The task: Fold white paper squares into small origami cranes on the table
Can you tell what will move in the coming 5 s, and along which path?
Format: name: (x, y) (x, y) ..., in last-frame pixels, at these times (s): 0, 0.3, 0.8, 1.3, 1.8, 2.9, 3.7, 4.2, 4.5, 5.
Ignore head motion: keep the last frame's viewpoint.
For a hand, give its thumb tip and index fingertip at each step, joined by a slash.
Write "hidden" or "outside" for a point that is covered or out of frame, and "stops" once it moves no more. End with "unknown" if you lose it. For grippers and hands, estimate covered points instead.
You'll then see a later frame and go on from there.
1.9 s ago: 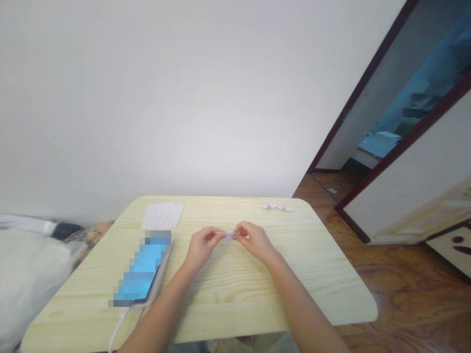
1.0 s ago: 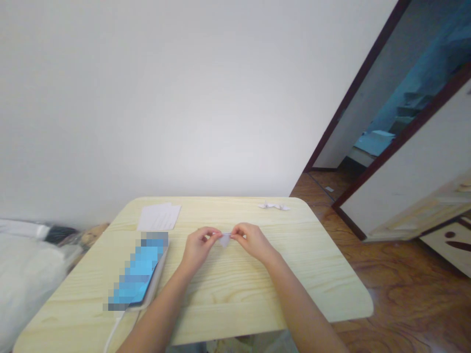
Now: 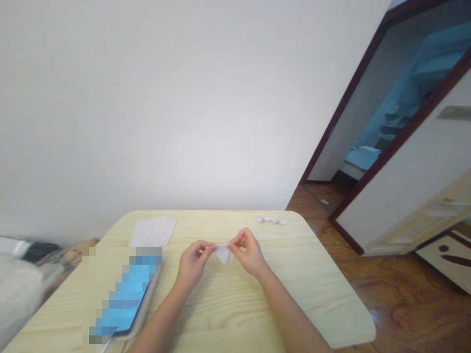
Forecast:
folded white paper square: (223, 253) (223, 253) (224, 259) (222, 260) (203, 248) (216, 250) (219, 248) (218, 243) (220, 245) (223, 248)
left hand: (213, 246)/(213, 248) (213, 245)/(215, 249) (221, 253)/(221, 255) (219, 252)/(218, 255) (201, 239)/(201, 246) (213, 241)/(218, 242) (216, 245)/(219, 241) (214, 242)/(218, 240) (216, 244)/(218, 240) (219, 247)/(221, 245)
right hand: (229, 244)/(238, 240) (229, 245)/(238, 240) (228, 250)/(231, 247) (226, 251)/(224, 256) (240, 249)/(240, 254) (228, 248)/(226, 240) (216, 252)/(217, 246) (224, 241)/(227, 238) (226, 242)/(230, 233) (229, 239)/(229, 236)

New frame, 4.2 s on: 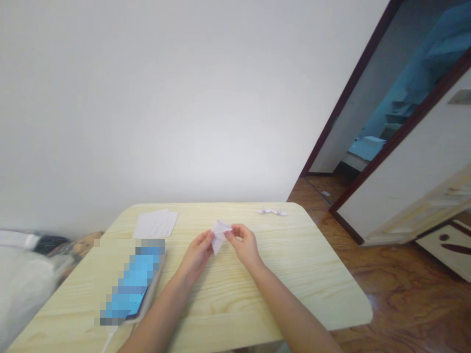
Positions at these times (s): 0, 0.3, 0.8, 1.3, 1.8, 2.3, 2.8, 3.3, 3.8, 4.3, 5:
folded white paper square: (219, 234) (221, 236) (224, 239) (224, 237) (223, 240) (224, 240) (227, 241) (228, 249) (223, 240) stops
left hand: (215, 233)/(219, 232) (217, 235)/(220, 232) (220, 238)/(222, 236) (217, 236)/(219, 235) (221, 238)/(221, 238) (219, 238)/(220, 240) (220, 240)/(221, 243) (223, 244)/(224, 245) (217, 237)/(217, 237) (219, 238)/(212, 232) (218, 241)/(220, 242)
right hand: (225, 232)/(228, 229) (227, 233)/(231, 224) (230, 230)/(230, 228) (231, 229)/(230, 229) (229, 233)/(228, 233) (231, 230)/(232, 234) (225, 239)/(229, 228) (228, 237)/(228, 240) (221, 245)/(227, 230) (226, 243)/(230, 230) (232, 232)/(229, 230)

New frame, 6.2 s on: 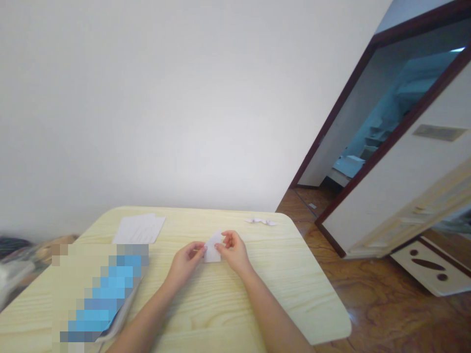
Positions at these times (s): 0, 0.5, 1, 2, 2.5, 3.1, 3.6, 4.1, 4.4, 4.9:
folded white paper square: (213, 248) (214, 248) (213, 250) (211, 246) (209, 243) (201, 244) (210, 248) (207, 247) (210, 250) (209, 251)
left hand: (207, 248)/(208, 247) (210, 251)/(210, 247) (210, 253)/(211, 249) (207, 251)/(207, 247) (207, 250)/(202, 239) (205, 246)/(207, 242) (210, 249)/(210, 244) (209, 248)/(211, 247) (210, 248)/(210, 250) (210, 249)/(212, 251)
right hand: (218, 245)/(222, 236) (217, 246)/(221, 237) (216, 247)/(221, 239) (215, 249)/(213, 248) (212, 256)/(206, 248) (217, 250)/(219, 232) (214, 245)/(220, 238) (213, 247)/(209, 245) (213, 248)/(209, 247) (213, 251)/(211, 243)

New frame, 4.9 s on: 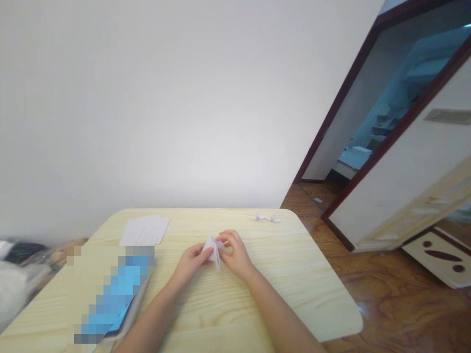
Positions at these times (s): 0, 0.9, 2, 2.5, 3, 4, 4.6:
left hand: (215, 248)/(216, 251) (216, 251)/(218, 255) (216, 252)/(216, 257) (212, 248)/(206, 240) (210, 245)/(201, 242) (209, 250)/(206, 247) (209, 255)/(214, 255)
right hand: (218, 250)/(215, 242) (221, 251)/(215, 251) (221, 253)/(215, 254) (218, 256)/(215, 250) (215, 254)/(211, 249) (223, 254)/(219, 236) (222, 253)/(214, 249)

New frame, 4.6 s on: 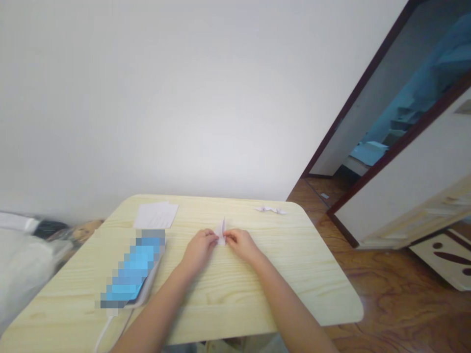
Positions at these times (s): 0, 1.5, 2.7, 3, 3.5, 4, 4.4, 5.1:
left hand: (216, 241)/(221, 241) (213, 240)/(216, 227) (211, 239)/(220, 232) (217, 238)/(222, 233) (223, 240)/(226, 233) (225, 243)/(227, 239) (226, 243)/(226, 241) (227, 256)/(225, 239)
right hand: (228, 239)/(221, 235) (227, 240)/(220, 236) (224, 241)/(219, 238) (228, 246)/(219, 239) (235, 240)/(226, 235) (236, 243)/(226, 239) (236, 246)/(227, 241) (237, 250)/(226, 241)

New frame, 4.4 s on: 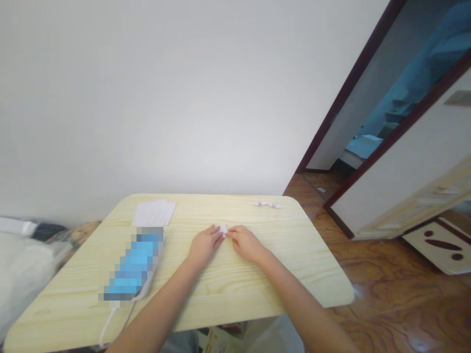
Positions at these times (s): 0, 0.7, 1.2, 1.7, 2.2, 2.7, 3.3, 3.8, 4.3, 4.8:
folded white paper square: (224, 231) (220, 231) (221, 232) (220, 232) (221, 233) (219, 235) (220, 234) (220, 235) (219, 244) (222, 245)
left hand: (223, 237)/(224, 236) (224, 250)/(223, 234) (226, 252)/(220, 230) (225, 252)/(219, 229) (225, 252)/(218, 232) (224, 262)/(223, 240) (226, 261)/(226, 241) (226, 265)/(227, 240) (224, 273)/(219, 245) (226, 273)/(222, 247)
right hand: (233, 240)/(224, 235) (234, 244)/(224, 236) (231, 235)/(221, 223) (224, 246)/(216, 221) (234, 243)/(227, 219) (235, 245)/(227, 223) (232, 241)/(227, 222) (229, 235)/(226, 222) (227, 236)/(228, 224) (227, 242)/(232, 245)

